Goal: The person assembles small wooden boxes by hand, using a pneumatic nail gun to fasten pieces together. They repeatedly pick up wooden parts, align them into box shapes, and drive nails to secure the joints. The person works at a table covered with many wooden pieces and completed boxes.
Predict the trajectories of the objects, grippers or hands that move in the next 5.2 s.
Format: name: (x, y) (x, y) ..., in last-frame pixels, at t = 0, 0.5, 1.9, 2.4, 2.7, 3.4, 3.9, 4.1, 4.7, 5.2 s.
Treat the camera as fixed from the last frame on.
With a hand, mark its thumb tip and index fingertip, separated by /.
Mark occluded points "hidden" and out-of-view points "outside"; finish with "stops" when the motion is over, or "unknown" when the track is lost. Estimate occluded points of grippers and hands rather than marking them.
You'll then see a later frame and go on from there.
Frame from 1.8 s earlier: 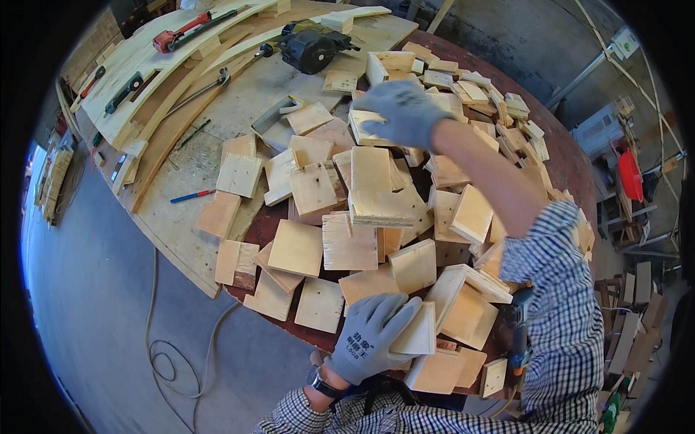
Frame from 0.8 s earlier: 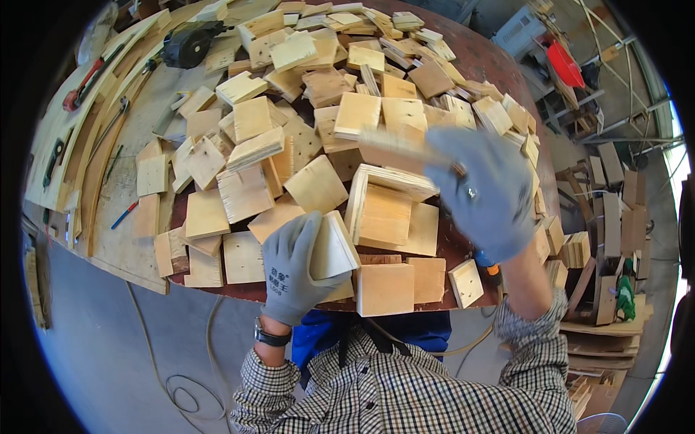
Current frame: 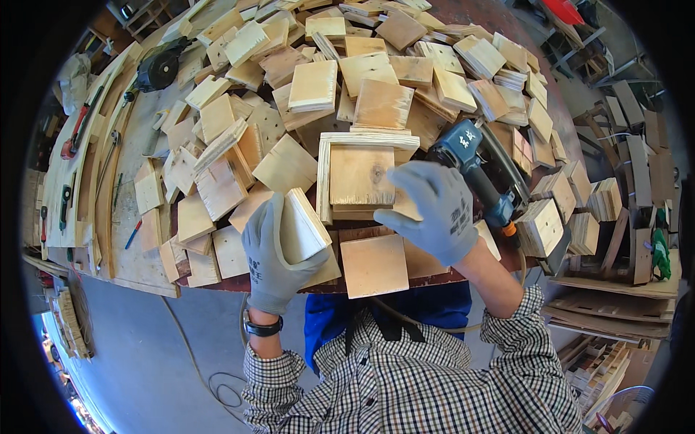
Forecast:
plywood square with a dark knot: (362, 176) (359, 175) (332, 64) stops
pale thick plywood square: (303, 227) (300, 228) (298, 230) (291, 242) (289, 242) (284, 243) (288, 242) (288, 241) (300, 236) (305, 235)
reddish-brown plywood block: (489, 100) (489, 100) (489, 100) (489, 100) (489, 100) (480, 97) (504, 88) (509, 86) (377, 173) (358, 180)
left hand: (322, 250)/(278, 196) (314, 250)/(276, 200) (313, 257)/(276, 205) (310, 267)/(268, 214) (308, 268)/(263, 214) (306, 267)/(261, 214) (305, 267)/(264, 213) (307, 266)/(264, 212) (318, 259)/(276, 209) (321, 259)/(279, 208)
right hand: (383, 218)/(391, 176) (368, 216)/(376, 155) (443, 33)/(447, 18) (489, 36)/(485, 33) (497, 37)/(499, 34) (484, 111)/(461, 73) (502, 117)/(493, 65) (508, 122)/(493, 68) (388, 216)/(375, 132) (374, 217)/(370, 175)

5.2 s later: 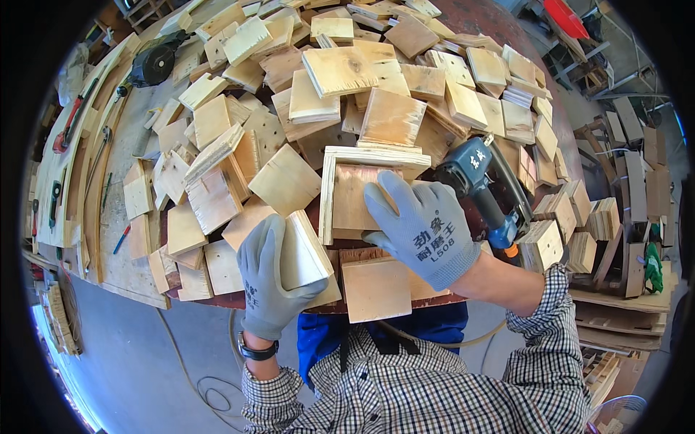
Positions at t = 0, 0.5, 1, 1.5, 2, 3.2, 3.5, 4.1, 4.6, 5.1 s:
pale thick plywood square: (304, 252) (303, 249) (326, 257) (404, 202) (401, 202) (389, 199) (390, 198) (388, 198) (370, 200) (370, 200)
reddish-brown plywood block: (364, 197) (367, 194) (432, 131) (471, 97) (459, 85) (469, 96) stops
rough plywood piece with torn, striped veneer: (528, 170) (528, 170) (528, 170) (528, 170) (528, 170) (528, 170) (519, 162) (541, 162) (426, 196) (386, 189)
left hand: (320, 276)/(277, 223) (319, 275)/(277, 220) (327, 275)/(274, 202) (362, 227)/(374, 163) (361, 231)/(375, 173) (332, 233)/(353, 179) (336, 231)/(353, 181) (338, 232)/(357, 180) (355, 236)/(335, 162) (352, 240)/(322, 179)
right hand: (377, 235)/(377, 193) (374, 233)/(385, 185) (466, 166)/(457, 142) (485, 113)/(488, 105) (471, 89)/(472, 89) (543, 163)/(539, 151) (520, 181)/(519, 162) (555, 160)/(553, 159) (461, 185)/(456, 155) (417, 194)/(425, 157)

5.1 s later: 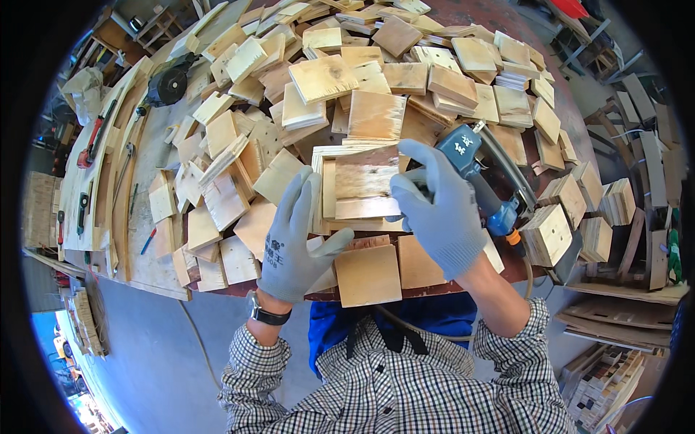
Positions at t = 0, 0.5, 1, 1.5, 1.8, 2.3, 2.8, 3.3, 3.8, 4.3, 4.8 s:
pale thick plywood square: (329, 190) hidden hidden hidden hidden hidden hidden hidden hidden (301, 160) (305, 251)
rough plywood piece with torn, striped veneer: (367, 182) (355, 185) (357, 187) (355, 187) (354, 186) (351, 188) (343, 186) (339, 189) (337, 184) (269, 145) (284, 255)
tan plywood square: hidden hidden hidden hidden hidden hidden hidden hidden hidden (354, 196) (380, 197)
left hand: (346, 233)/(313, 178) (346, 225)/(336, 178) (341, 222)/(340, 186) (345, 219)/(334, 184) (350, 224)/(336, 185) (341, 221)/(337, 182) (336, 221)/(332, 181) (327, 225)/(332, 166) (326, 214)/(347, 152) (241, 193)/(235, 179) (286, 282)/(279, 261)
right hand: (398, 185)/(406, 150) (383, 192)/(389, 161) (375, 223)/(385, 170) (373, 224)/(382, 171) (372, 225)/(381, 171) (377, 225)/(377, 176) (461, 231)/(462, 207) (396, 223)/(389, 194) (393, 227)/(383, 196) (369, 228)/(376, 185) (381, 226)/(402, 200)

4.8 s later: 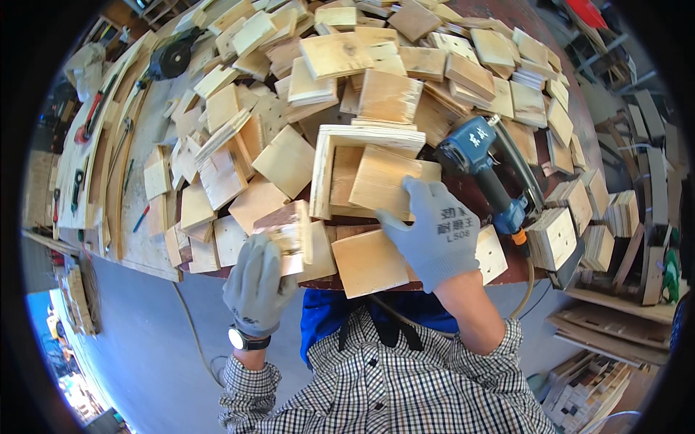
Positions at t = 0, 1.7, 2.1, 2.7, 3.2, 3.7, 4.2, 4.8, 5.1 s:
rough plywood piece with torn, striped veneer: (279, 238) (262, 230) (262, 230) (262, 230) (262, 230) (262, 230) (262, 230) (262, 230) hidden
tan plywood square: (386, 182) (364, 176) (364, 174) (362, 174) (362, 175) (362, 176) (365, 176) (365, 176) hidden
blue pneumatic nail gun: (490, 174) (517, 154) (528, 130) (478, 191) (455, 188) (465, 154) (445, 154) (440, 153) (404, 185)
left hand: (280, 266)/(274, 244) (346, 214)/(358, 171) (341, 211)/(354, 172) (343, 213)/(356, 176) (350, 214)/(358, 176) (348, 212)/(356, 177) (342, 207)/(358, 176) (351, 205)/(357, 158) (341, 200)/(340, 174)
right hand: (385, 213)/(409, 186) (491, 170)/(502, 146) (491, 155)/(493, 137) (467, 221)/(470, 221) (441, 216)/(448, 222) (451, 196)/(465, 206) (429, 187)/(448, 198) (423, 191)/(443, 194) (395, 228)/(410, 220)

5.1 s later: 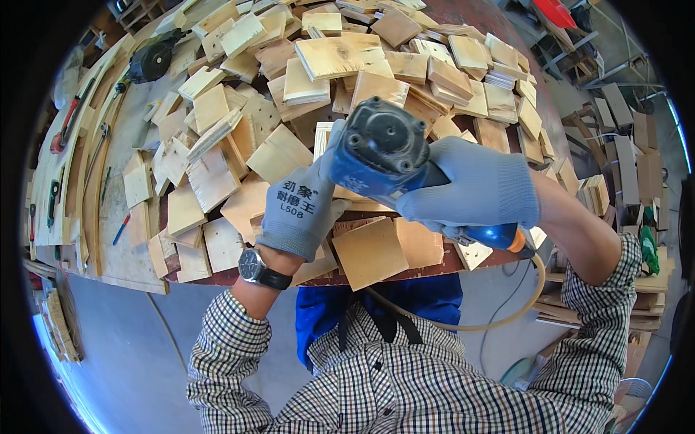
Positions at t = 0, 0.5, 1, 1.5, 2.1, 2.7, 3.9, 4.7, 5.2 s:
pale thick plywood square: hidden hidden hidden (324, 259) (324, 259) (324, 259) (360, 169) (355, 169) (365, 173)
rough plywood piece with torn, striped veneer: hidden hidden hidden (290, 235) (282, 219) (217, 193) (277, 201) (267, 232) (261, 237)
blue pneumatic nail gun: (410, 171) (414, 175) (406, 176) (501, 166) (471, 171) (480, 179) stops
left hand: (334, 198)/(333, 171) (344, 203)/(332, 177) (338, 201)/(331, 170) (303, 257)/(277, 185) (294, 256)/(267, 168) (241, 209)/(195, 154) (293, 229)/(252, 163) (288, 252)/(240, 201) (282, 257)/(231, 207)
right hand: (406, 211)/(411, 207) (407, 209)/(416, 213) (407, 214)/(409, 211) (495, 198)/(507, 152) (459, 184)/(476, 153) (373, 242)/(374, 192) (378, 209)/(400, 155) (372, 204)/(379, 165) (365, 209)/(382, 199)

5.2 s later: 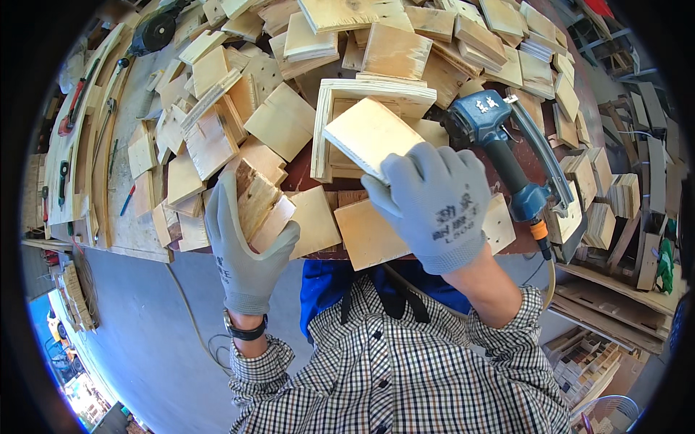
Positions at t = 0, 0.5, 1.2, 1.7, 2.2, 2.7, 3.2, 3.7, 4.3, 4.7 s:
rough plywood piece with torn, striped veneer: (261, 206) (263, 208) (263, 213) (246, 213) (259, 213) (265, 210) (231, 203) (303, 222) (367, 139) (376, 130)
smooth orange-tan plywood square: (370, 233) (370, 233) (370, 233) (370, 233) (370, 233) (386, 227) stops
left hand: (285, 226)/(229, 175) (285, 228)/(230, 180) (275, 234)/(231, 183) (265, 233)/(223, 182) (277, 231)/(231, 179) (289, 233)/(235, 183) (261, 219)/(200, 176) (310, 247)/(281, 188) (359, 186)/(371, 99) (362, 170)/(382, 103)
right hand: (376, 179)/(395, 170) (390, 179)/(388, 131) (376, 176)/(390, 126) (461, 157)/(484, 114) (396, 272)/(390, 191) (404, 258)/(396, 190) (429, 190)/(439, 146) (384, 170)/(394, 121) (411, 158)/(423, 117) (390, 169)/(402, 127)

